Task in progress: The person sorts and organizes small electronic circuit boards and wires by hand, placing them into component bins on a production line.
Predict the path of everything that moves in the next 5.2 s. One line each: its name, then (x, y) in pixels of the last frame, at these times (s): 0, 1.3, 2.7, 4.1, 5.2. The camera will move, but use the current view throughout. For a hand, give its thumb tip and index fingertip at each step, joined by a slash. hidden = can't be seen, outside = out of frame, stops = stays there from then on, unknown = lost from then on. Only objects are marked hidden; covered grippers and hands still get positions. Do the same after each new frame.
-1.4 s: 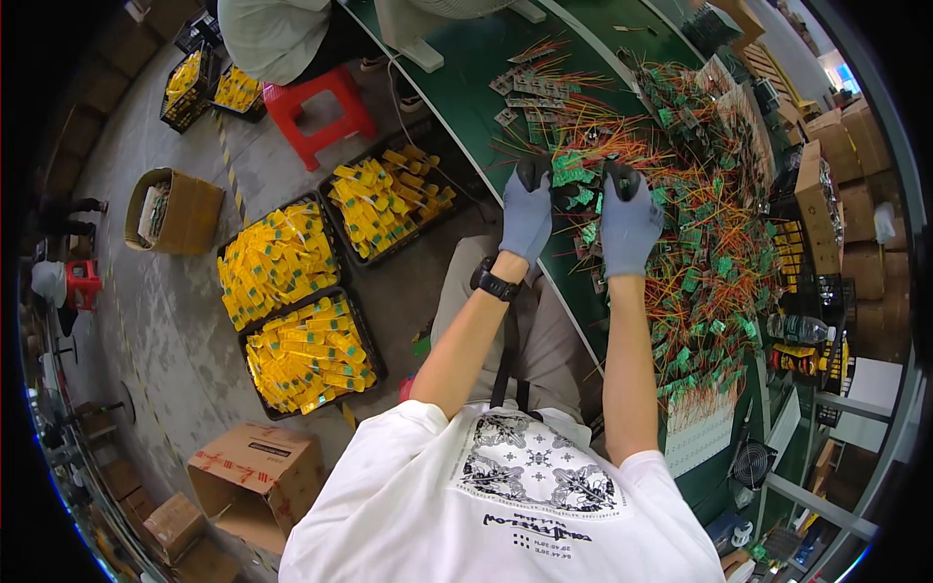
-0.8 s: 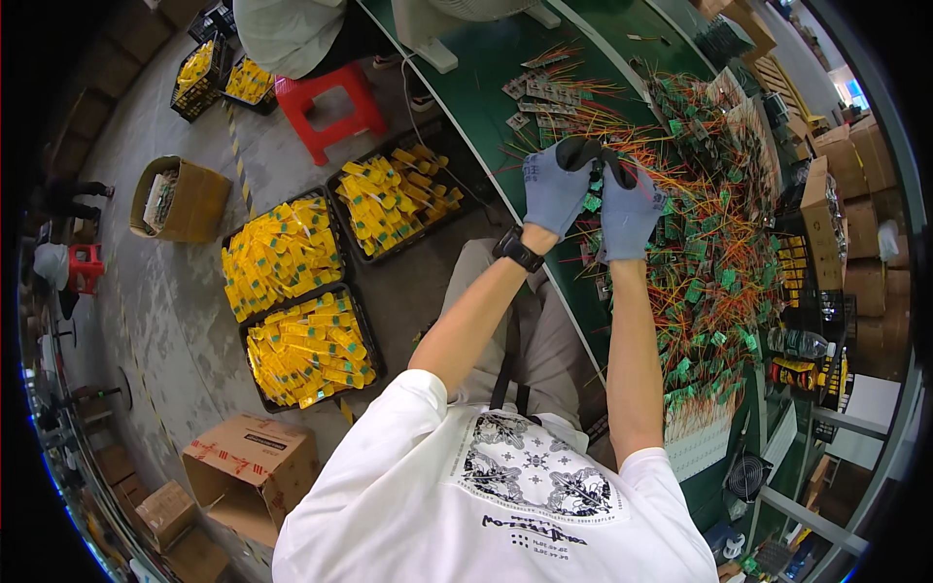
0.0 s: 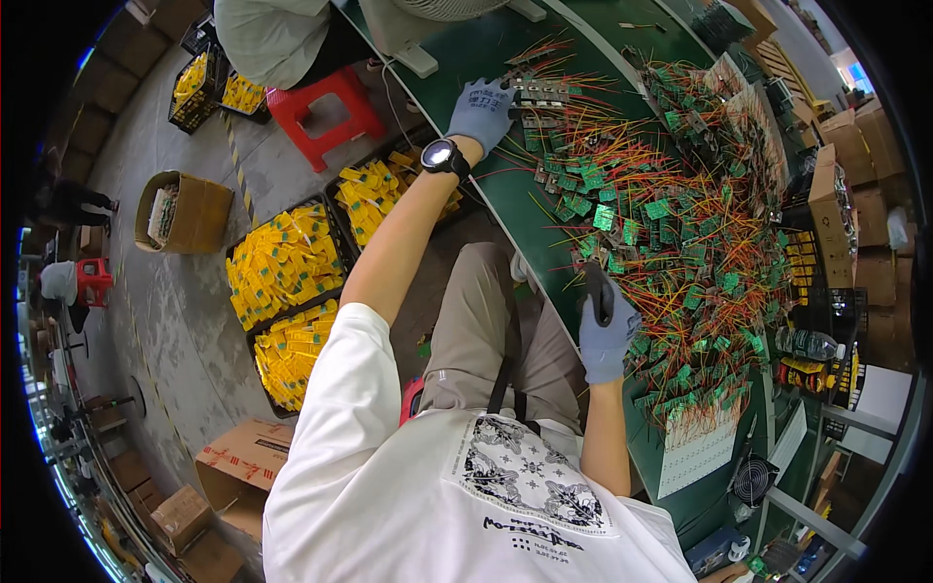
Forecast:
wired circuit board strip: (538, 92) (572, 247) (633, 164) hidden hidden
wired circuit board strip: (526, 110) (526, 110) (526, 110) (581, 197) (576, 180)
left hand: (506, 114)/(508, 89) (560, 259)/(561, 230) (608, 149)/(612, 136) (532, 222)/(542, 179) (565, 194)/(561, 179)
right hand: (585, 292)/(594, 270) (601, 253)/(604, 250) (616, 157)/(626, 151) (610, 216)/(598, 213) (596, 195)/(596, 198)

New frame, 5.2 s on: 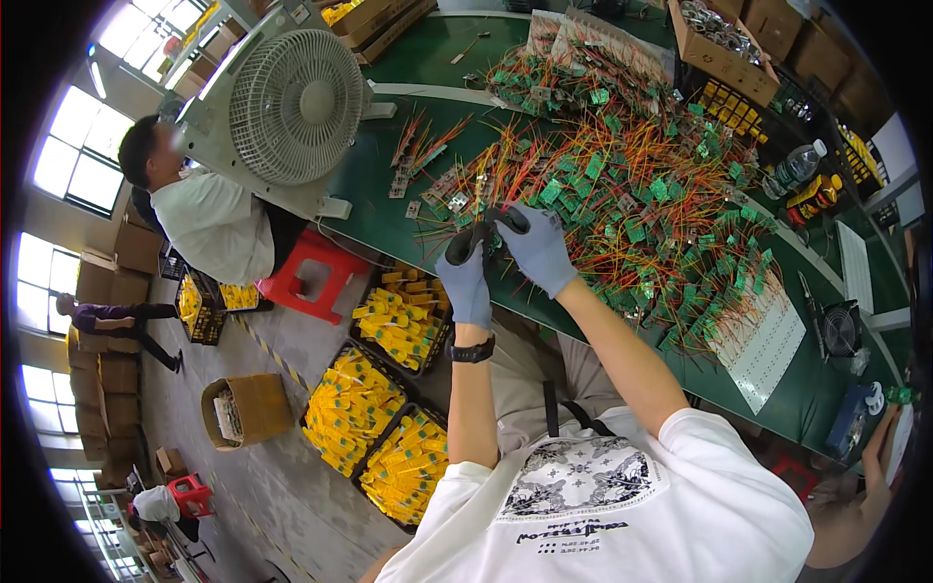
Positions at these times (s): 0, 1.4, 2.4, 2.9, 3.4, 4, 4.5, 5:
wired circuit board strip: (424, 160) (439, 151) (380, 137) (388, 125) (441, 124) (423, 151) (456, 201) (515, 244)
left hand: (483, 232)/(476, 222) (446, 179)/(436, 166) (379, 134)/(395, 130) (383, 123)/(373, 113) (431, 119)/(438, 124) (408, 152)/(423, 139) (453, 226)/(447, 216) (491, 273)/(489, 235)
right hand: (498, 217)/(504, 218) (506, 303)/(508, 290) (504, 303)/(508, 295) (504, 302)/(508, 295) (495, 285)/(500, 268) (464, 214)/(470, 194) (494, 218)/(501, 200) (536, 238)/(537, 223)

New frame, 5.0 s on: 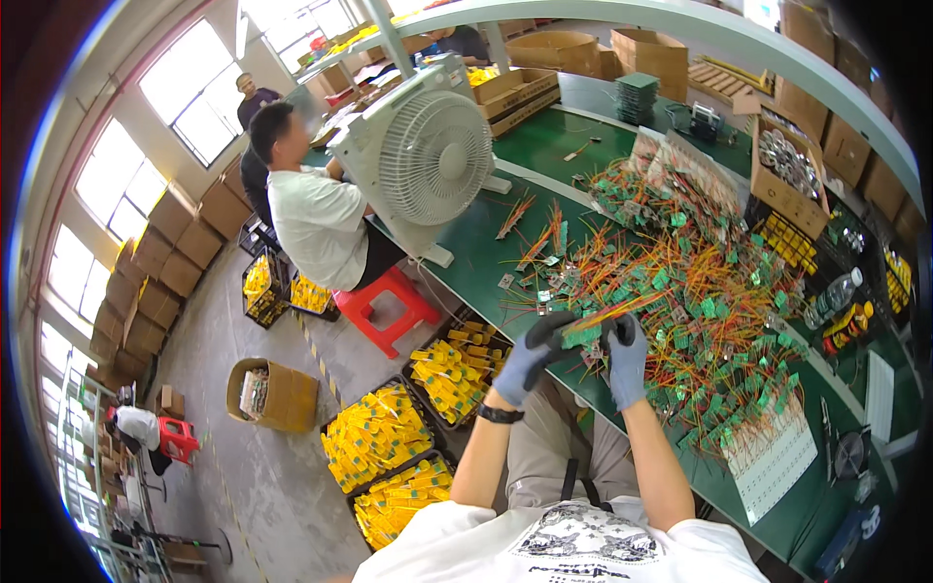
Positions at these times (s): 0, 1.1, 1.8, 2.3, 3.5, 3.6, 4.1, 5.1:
wired circuit board strip: (586, 329) (580, 290) (587, 296) (595, 274) hidden hidden hidden hidden
wired circuit board strip: (561, 238) (561, 238) (561, 238) (561, 238) (610, 311) (605, 315) (572, 290) (570, 288)
left hand: (563, 345)/(569, 316) (578, 298)/(572, 287) (571, 299)/(569, 287) (586, 277)/(576, 266) (590, 324)/(597, 302) (584, 320)/(583, 295) (558, 285)/(561, 288) (568, 289)/(574, 284)
right hand: (603, 330)/(607, 318) (586, 292)/(598, 285) (592, 296)/(598, 295) (604, 276)/(617, 268) (635, 290)/(631, 299) (631, 293)/(627, 301) (594, 280)/(614, 278) (580, 300)/(590, 298)

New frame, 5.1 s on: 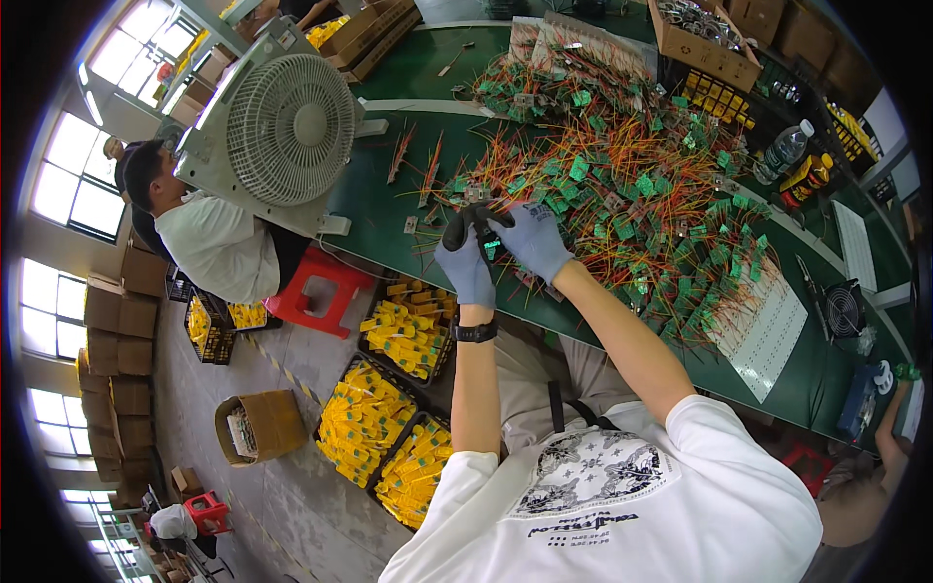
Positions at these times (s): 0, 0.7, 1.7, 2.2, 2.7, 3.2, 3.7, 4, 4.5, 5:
wired circuit board strip: (427, 184) (427, 179) (425, 169) (424, 134) (540, 304) (546, 364) (530, 340) (496, 253) (492, 243) (487, 208)
left hand: (472, 214)/(476, 205) (424, 191)/(415, 186) (419, 179)/(411, 171) (415, 134)/(402, 116) (540, 349)/(550, 335) (539, 380)/(532, 365) (525, 352)/(519, 336) (501, 268)/(487, 252) (490, 259)/(485, 245) (484, 229)/(477, 212)
right hand: (489, 221)/(501, 213) (539, 269)/(544, 248) (521, 318)/(518, 312) (519, 316)/(518, 312) (552, 276)/(540, 285) (555, 371)/(552, 357) (543, 336)/(552, 316) (529, 228)/(550, 216) (504, 236)/(515, 237) (518, 203)/(538, 183)

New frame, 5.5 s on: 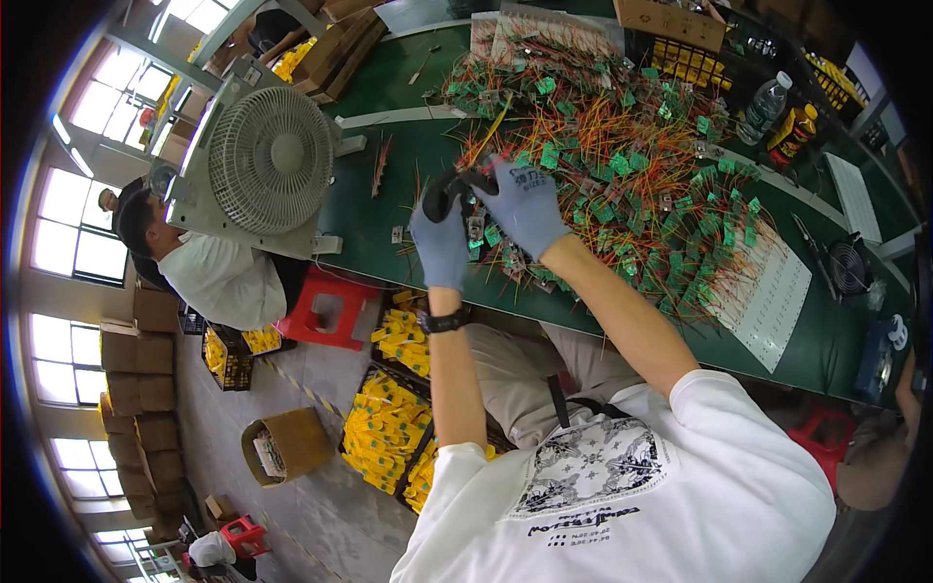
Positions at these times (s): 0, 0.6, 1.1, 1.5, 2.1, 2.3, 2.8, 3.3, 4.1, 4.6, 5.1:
wired circuit board strip: (379, 171) (377, 173) (501, 268) (499, 295) (480, 222) (455, 211) (488, 230) (478, 217) hidden hidden hidden
pile of small green circuit boards with orange wires: (569, 189) (569, 189) (569, 189) (569, 189) (569, 189) (569, 189) (569, 189) (569, 189) (569, 189) (538, 211) (529, 211)
left hand: (457, 191)/(457, 179) (370, 194)/(358, 192) (470, 293)/(460, 273) (492, 308)/(482, 285) (472, 239)/(467, 224) (456, 221)/(445, 207) (477, 242)/(479, 225) (474, 223)/(474, 217) (429, 234)/(396, 226) (430, 227)/(413, 213) (425, 228)/(410, 216)
right hand: (472, 182)/(491, 171) (541, 329)/(536, 310) (529, 269)/(523, 264) (517, 288)/(521, 281) (485, 226)/(501, 216) (461, 209)/(481, 194) (490, 234)/(501, 220) (486, 214)/(500, 213) (608, 169)/(632, 132) (566, 175)/(584, 136) (519, 176)/(542, 136)

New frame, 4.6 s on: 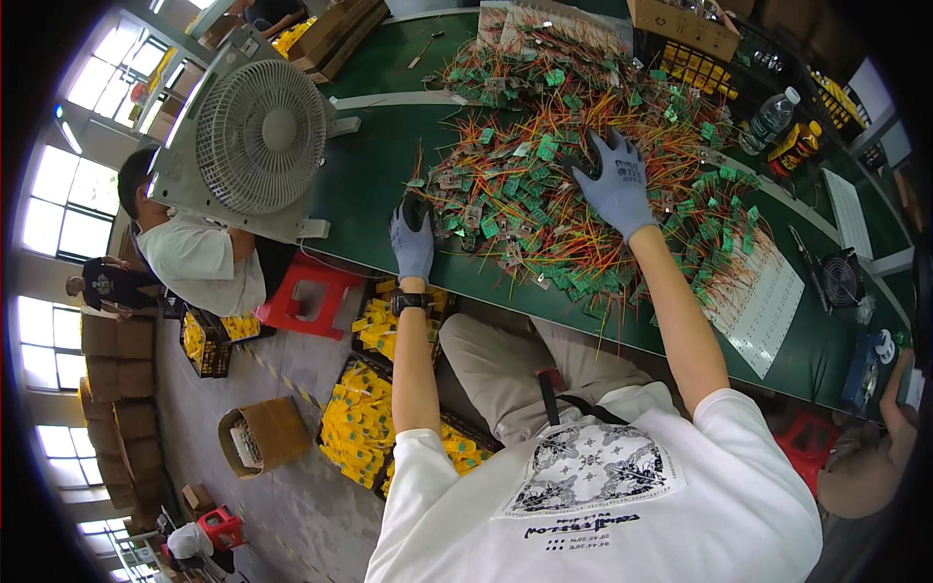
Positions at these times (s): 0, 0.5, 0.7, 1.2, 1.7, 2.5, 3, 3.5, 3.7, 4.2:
pile of small green circuit boards with orange wires: (542, 201) (533, 201) (526, 202) (543, 203) (530, 194) (484, 181) (465, 175) stops
left hand: (427, 211)/(411, 196) (422, 213)/(407, 199) (409, 209)/(397, 200) (434, 257)/(406, 236) (613, 296)/(626, 265) (538, 272)/(551, 247) (510, 263)/(511, 229) (509, 371)/(524, 356) (534, 400)/(550, 371) (487, 498)/(512, 461)
right hand: (574, 167)/(595, 131) (527, 165)/(553, 126) (513, 165)/(539, 125) (629, 160)/(639, 136) (614, 170)/(641, 139) (553, 173)/(586, 141) (553, 167)/(574, 140) (523, 367)/(523, 338) (541, 370)/(540, 356) (686, 290)/(676, 286)

